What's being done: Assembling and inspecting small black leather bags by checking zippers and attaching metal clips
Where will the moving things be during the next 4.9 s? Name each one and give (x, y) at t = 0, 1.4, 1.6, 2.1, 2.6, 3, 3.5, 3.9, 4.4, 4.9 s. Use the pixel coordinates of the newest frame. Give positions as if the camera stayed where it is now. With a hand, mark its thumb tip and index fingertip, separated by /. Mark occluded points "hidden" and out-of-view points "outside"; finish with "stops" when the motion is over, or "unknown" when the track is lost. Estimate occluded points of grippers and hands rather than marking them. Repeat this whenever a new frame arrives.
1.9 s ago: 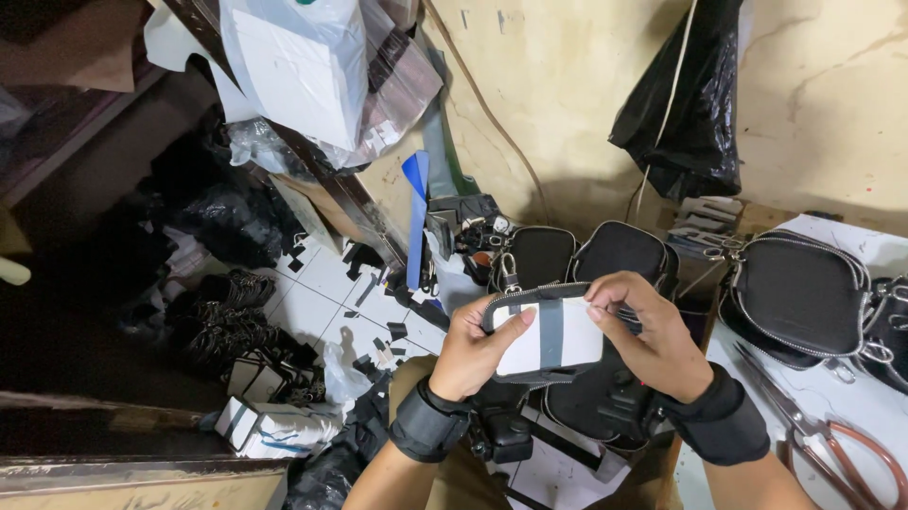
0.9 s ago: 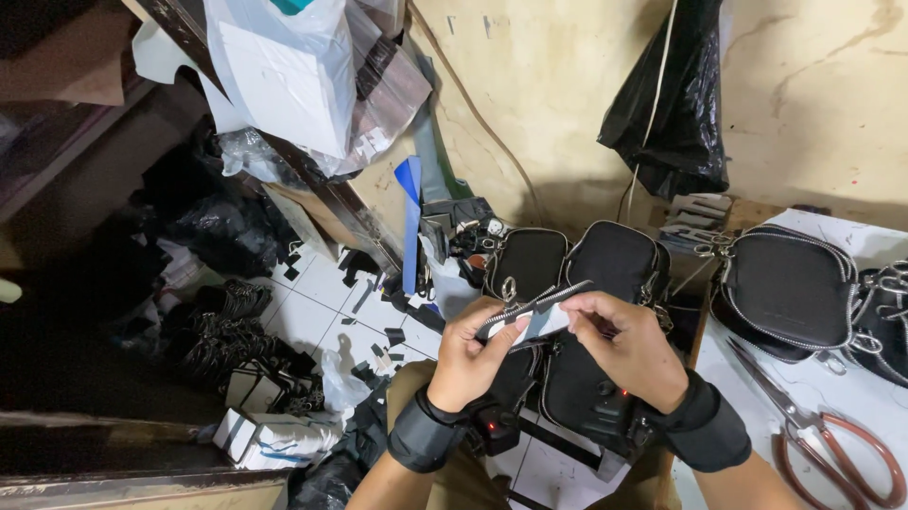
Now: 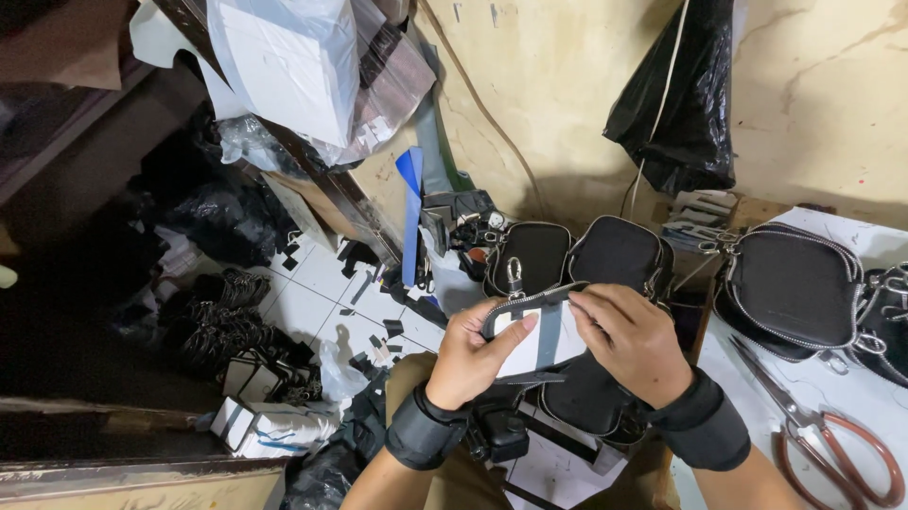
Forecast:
left hand: (539, 321)/(537, 314) (537, 319)/(535, 311) (535, 319)/(534, 312) (532, 317)/(530, 310) (532, 317)/(531, 310) (528, 316)/(524, 304) (524, 311)/(519, 300) (527, 313)/(525, 302) (526, 311)/(523, 301) (539, 317)/(537, 307)
right hand: (577, 299)/(574, 289) (571, 308)/(572, 305) (571, 307)/(569, 308) (578, 308)/(577, 307) (570, 308)/(569, 303) (579, 309)/(579, 302) (589, 300)/(591, 299) (567, 311)/(569, 299) (598, 302)/(602, 295) (557, 318)/(561, 315)

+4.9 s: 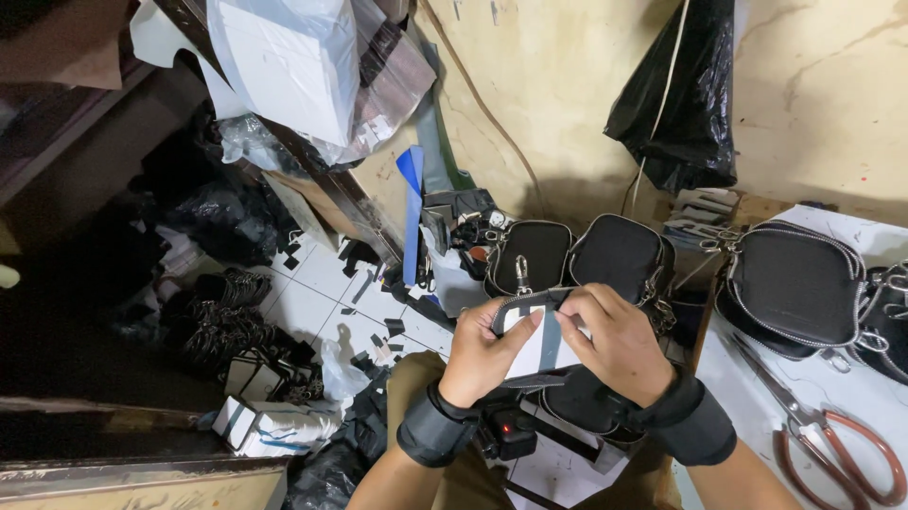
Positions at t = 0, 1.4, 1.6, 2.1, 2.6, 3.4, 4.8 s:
left hand: (541, 314)/(539, 305) (544, 317)/(546, 325) (542, 320)/(542, 327) (543, 316)/(543, 324) (529, 313)/(533, 312) (537, 321)/(539, 319) (536, 317)/(539, 319)

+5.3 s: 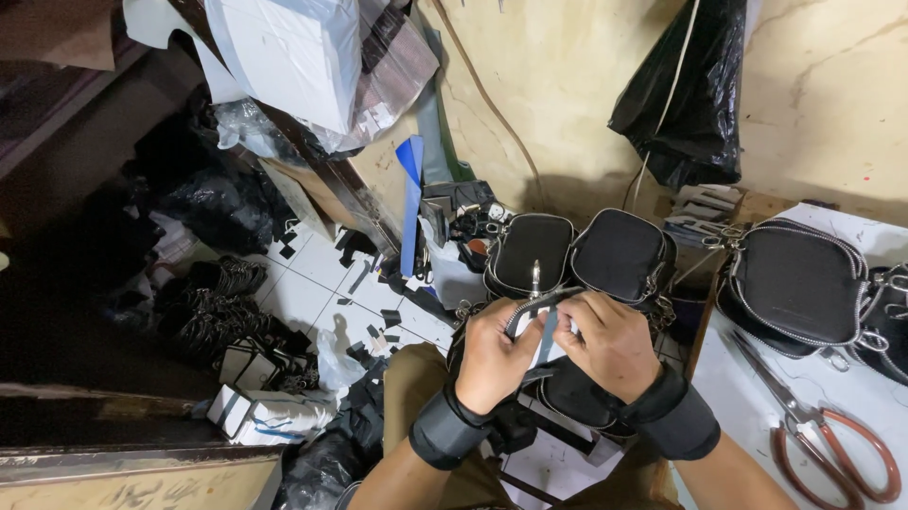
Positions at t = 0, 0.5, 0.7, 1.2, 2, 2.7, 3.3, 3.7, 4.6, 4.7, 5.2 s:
black zippered bag panel with white backing: (543, 333) (543, 334) (536, 327) (540, 330) (517, 327) (543, 346) (533, 335) (514, 321) (748, 249) (819, 240) (825, 269)
left hand: (537, 316)/(540, 314) (540, 315)/(543, 318) (530, 308)/(530, 307) (531, 309)/(532, 309) (495, 301)/(494, 301) (544, 324)/(541, 318) (520, 312)/(521, 305) (490, 302)/(488, 300) (511, 321)/(506, 297) (508, 324)/(507, 303) (494, 321)/(494, 303)
right hand: (567, 311)/(561, 315) (566, 312)/(561, 315) (568, 315)/(566, 324) (554, 319)/(559, 308) (578, 324)/(580, 328) (556, 317)/(555, 307) (564, 331)/(567, 333) (583, 316)/(588, 304) (784, 268)/(788, 248) (839, 266)/(849, 263) (767, 328)/(786, 317)

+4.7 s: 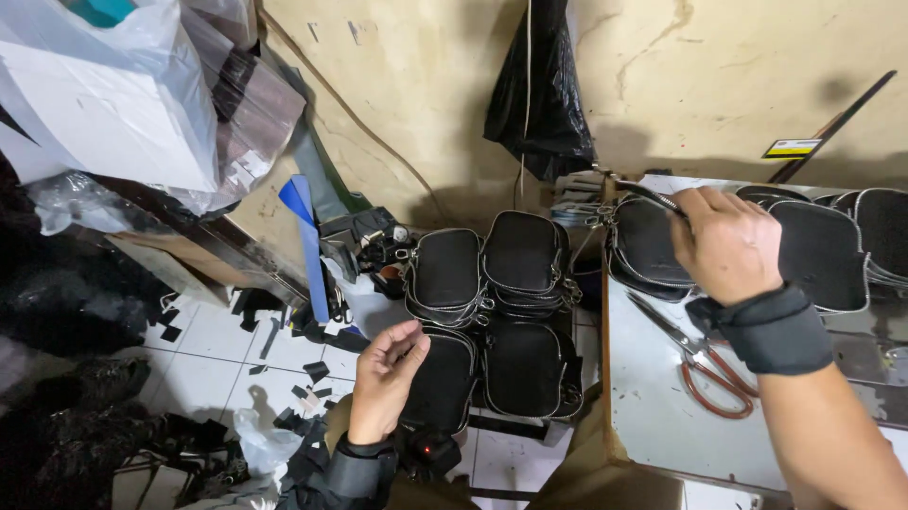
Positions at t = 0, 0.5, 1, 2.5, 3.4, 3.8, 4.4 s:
black zippered bag panel with white backing: (653, 198) (664, 220) (663, 228) stops
black zippered bag panel with white backing: (524, 368) (524, 368) (505, 345) (440, 344) (457, 343) stops
left hand: (424, 344)/(418, 324) (409, 345)/(405, 327) (401, 347)/(392, 329) (429, 319)/(430, 306) (452, 322)/(452, 314) (442, 313)/(442, 307) (451, 318)/(452, 307)
right hand: (672, 215)/(678, 211) (639, 280)/(650, 267) (485, 383)/(491, 366) (476, 309)/(469, 287) (485, 312)/(483, 315) (472, 338)/(490, 338) (471, 313)/(473, 315)

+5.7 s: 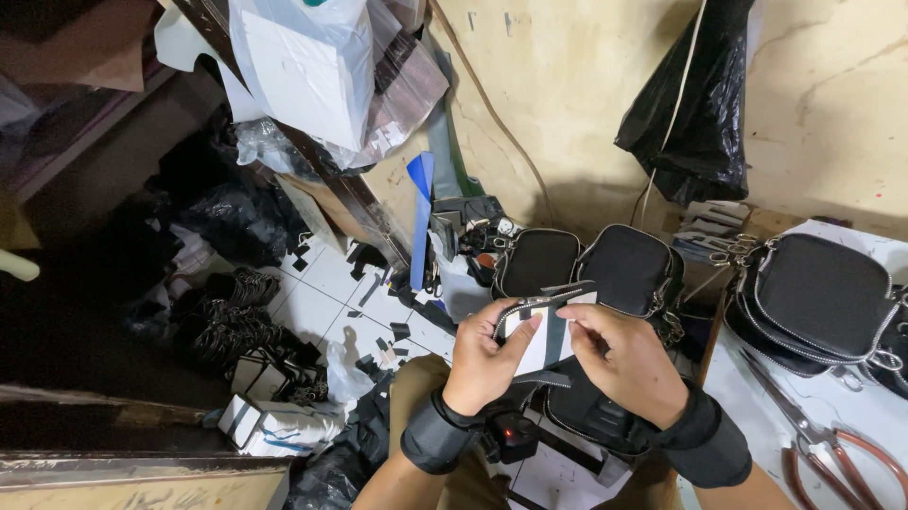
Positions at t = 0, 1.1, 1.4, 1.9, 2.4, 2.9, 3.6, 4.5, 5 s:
black zippered bag panel with white backing: (545, 336) (550, 345) (548, 349) stops
right hand: (577, 333)/(561, 317) (566, 311)/(566, 312) (570, 311)/(568, 317) (566, 316)/(562, 315) (570, 314)/(566, 317) (563, 327)/(561, 321) (570, 318)/(567, 320) stops

